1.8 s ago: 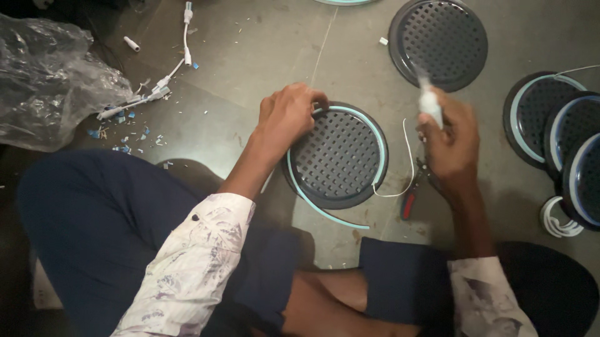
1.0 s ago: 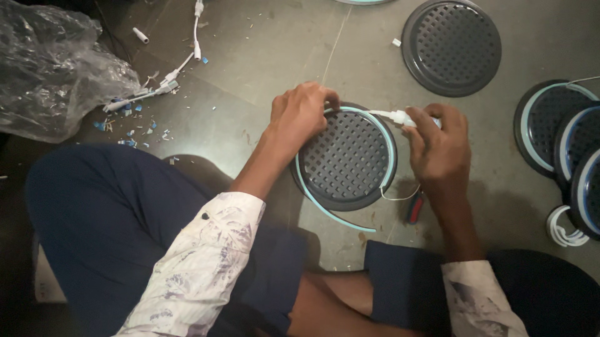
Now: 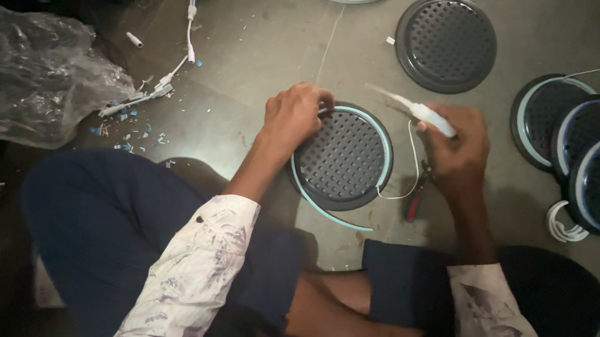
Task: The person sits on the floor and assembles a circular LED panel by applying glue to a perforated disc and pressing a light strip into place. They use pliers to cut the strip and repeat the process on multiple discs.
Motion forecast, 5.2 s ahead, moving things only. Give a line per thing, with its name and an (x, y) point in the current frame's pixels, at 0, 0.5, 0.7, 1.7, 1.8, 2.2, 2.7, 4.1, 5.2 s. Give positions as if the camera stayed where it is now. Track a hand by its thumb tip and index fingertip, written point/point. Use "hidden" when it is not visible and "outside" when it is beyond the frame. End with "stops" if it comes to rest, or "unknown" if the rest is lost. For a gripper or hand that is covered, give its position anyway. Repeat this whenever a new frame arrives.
light blue LED strip with white lead: (326, 110) (327, 109) (327, 109) (323, 109) (322, 109) (343, 106) (350, 106) stops
white glue bottle with long nozzle: (430, 117) (465, 115) (462, 117) (457, 117) (457, 117) (457, 117) (457, 117) (460, 118) (412, 120)
left hand: (311, 116)/(329, 106) (309, 114)/(329, 106) (309, 115)/(328, 106) (317, 122)/(324, 105) (307, 124)/(300, 103) (318, 117)/(310, 109) (315, 113)/(334, 105) stops
right hand: (423, 125)/(432, 112) (458, 119)/(470, 111) (454, 120)/(467, 112) (378, 143)/(392, 128) (378, 150)/(387, 139) (384, 150)/(396, 165) (388, 140)/(387, 122) (445, 121)/(450, 120) (408, 131)/(415, 111)

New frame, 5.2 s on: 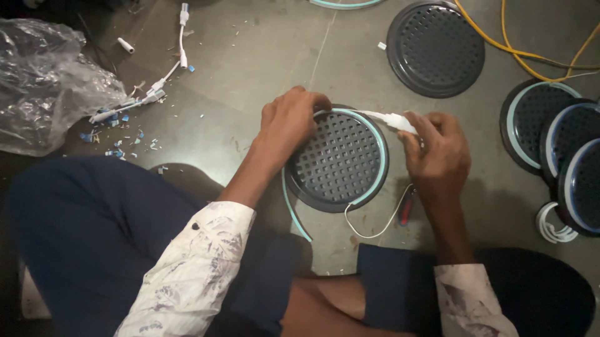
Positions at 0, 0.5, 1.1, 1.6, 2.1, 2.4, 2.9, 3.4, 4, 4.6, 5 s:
light blue LED strip with white lead: (342, 110) (340, 111) (341, 113) (342, 112) (343, 111) (343, 111) (344, 110) (343, 113) (343, 113) (346, 113) (331, 106)
white glue bottle with long nozzle: (405, 124) (399, 123) (400, 124) (448, 116) (420, 119) stops
left hand: (308, 116)/(326, 107) (307, 118)/(326, 107) (309, 120)/(326, 107) (308, 119)/(326, 108) (307, 118)/(326, 106) (310, 121)/(326, 106) (311, 117)/(327, 108) (309, 118)/(327, 108) (307, 119)/(326, 110) (309, 114)/(306, 107) (301, 113)/(281, 108)
right hand: (401, 135)/(408, 115) (398, 136)/(403, 115) (400, 136)/(406, 118) (440, 126)/(449, 113) (410, 126)/(423, 117) (413, 136)/(438, 115) (395, 155)/(405, 162) (300, 217)/(311, 210) (317, 220)/(310, 208) (372, 167)/(391, 162) (371, 155)/(382, 143)

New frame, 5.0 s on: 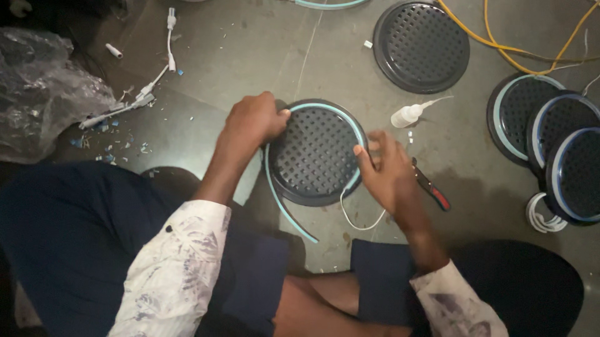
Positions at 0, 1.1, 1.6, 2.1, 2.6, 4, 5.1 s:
black perforated disc: (316, 152) (294, 159) (293, 166) (297, 184) (293, 186) (312, 178) (312, 175)
light blue LED strip with white lead: (319, 105) (254, 181) (266, 207) (284, 231) (282, 233) (299, 221) (297, 218)
left hand: (290, 112)/(271, 109) (279, 159)/(224, 132) (283, 162)/(266, 118) (284, 153)/(263, 140) (341, 150)/(341, 144) (299, 184)/(293, 161) (330, 263)/(327, 221)
right hand: (359, 152)/(371, 140) (369, 164)/(383, 167) (337, 188)/(353, 196) (344, 177)/(356, 169) (358, 180)/(370, 180) (354, 181)/(364, 167) (352, 194)/(364, 180)

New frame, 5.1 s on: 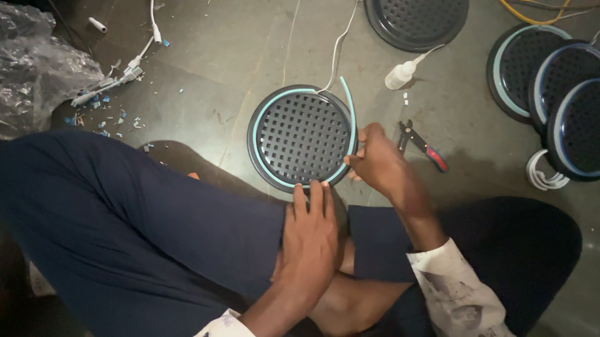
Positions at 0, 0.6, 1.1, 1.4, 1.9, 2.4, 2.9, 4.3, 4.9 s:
white glue bottle with long nozzle: (400, 75) (400, 75) (409, 75) (374, 123) (365, 117) (358, 118) (359, 114) (387, 86) (387, 86)
left hand: (325, 228)/(319, 186) (342, 224)/(324, 185) (341, 224)/(327, 183) (335, 224)/(326, 182) (339, 231)/(326, 180) (340, 233)/(327, 181) (337, 225)/(328, 180) (342, 221)/(328, 181) (348, 221)/(329, 180)
right hand: (346, 156)/(359, 140) (395, 110)/(427, 84) (406, 85)/(405, 71) (379, 140)/(379, 116) (380, 133)/(376, 121) (374, 134)/(369, 127) (379, 132)/(375, 121) (441, 118)/(459, 106) (372, 141)/(377, 139)

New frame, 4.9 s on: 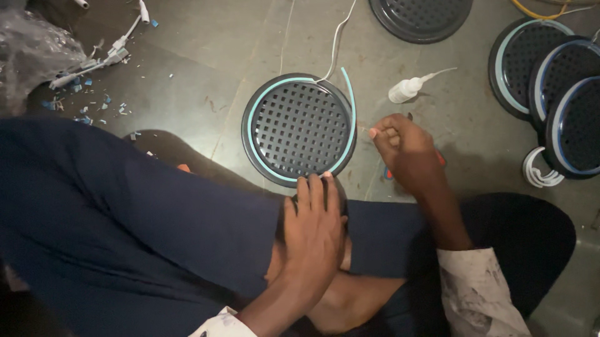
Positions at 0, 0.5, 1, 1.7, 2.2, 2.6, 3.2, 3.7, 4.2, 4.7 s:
red-handled cutting pliers: (412, 140) (412, 140) (412, 140) (412, 140) (412, 140) (412, 140) (412, 140) (412, 140) (412, 140) (403, 123)
left hand: (345, 218)/(326, 175) (340, 207)/(321, 160) (350, 203)/(333, 158) (291, 124)/(256, 81) (307, 60)/(320, 44) (313, 58)/(318, 40) (307, 69)/(325, 57) (307, 70)/(314, 63) (309, 66)/(312, 61) (310, 61)/(312, 56)
right hand: (372, 134)/(376, 132) (352, 131)/(357, 118) (345, 128)/(347, 104) (342, 127)/(346, 100) (349, 124)/(353, 98) (350, 122)/(353, 95) (348, 124)/(351, 100) (349, 123)/(353, 97) (350, 122)/(354, 99) (390, 151)/(418, 121)

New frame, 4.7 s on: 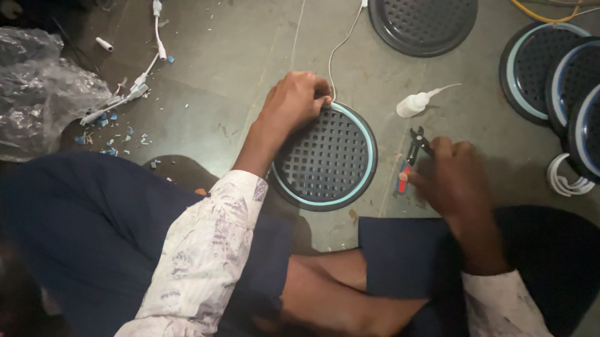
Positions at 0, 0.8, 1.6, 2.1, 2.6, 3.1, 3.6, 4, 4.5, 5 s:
red-handled cutting pliers: (418, 150) (365, 148) (332, 137) (337, 131) (334, 130) (340, 128) (344, 122) (386, 131) (405, 127) (411, 128)
left hand: (328, 98)/(330, 93) (332, 102)/(327, 96) (324, 99)/(323, 96) (327, 99)/(322, 99) (328, 104)/(320, 105) (330, 103)/(322, 103) (325, 103)/(319, 102) (361, 107)/(368, 104) (390, 104)/(398, 94) (399, 114)/(399, 102)
right hand: (409, 179)/(435, 149) (372, 151)/(358, 146) (331, 133)/(326, 136) (331, 131)/(321, 137) (331, 133)/(322, 132) (333, 130)/(324, 141) (332, 127)/(327, 155) (384, 119)/(369, 127) (398, 132)/(386, 145) (403, 133)/(408, 141)

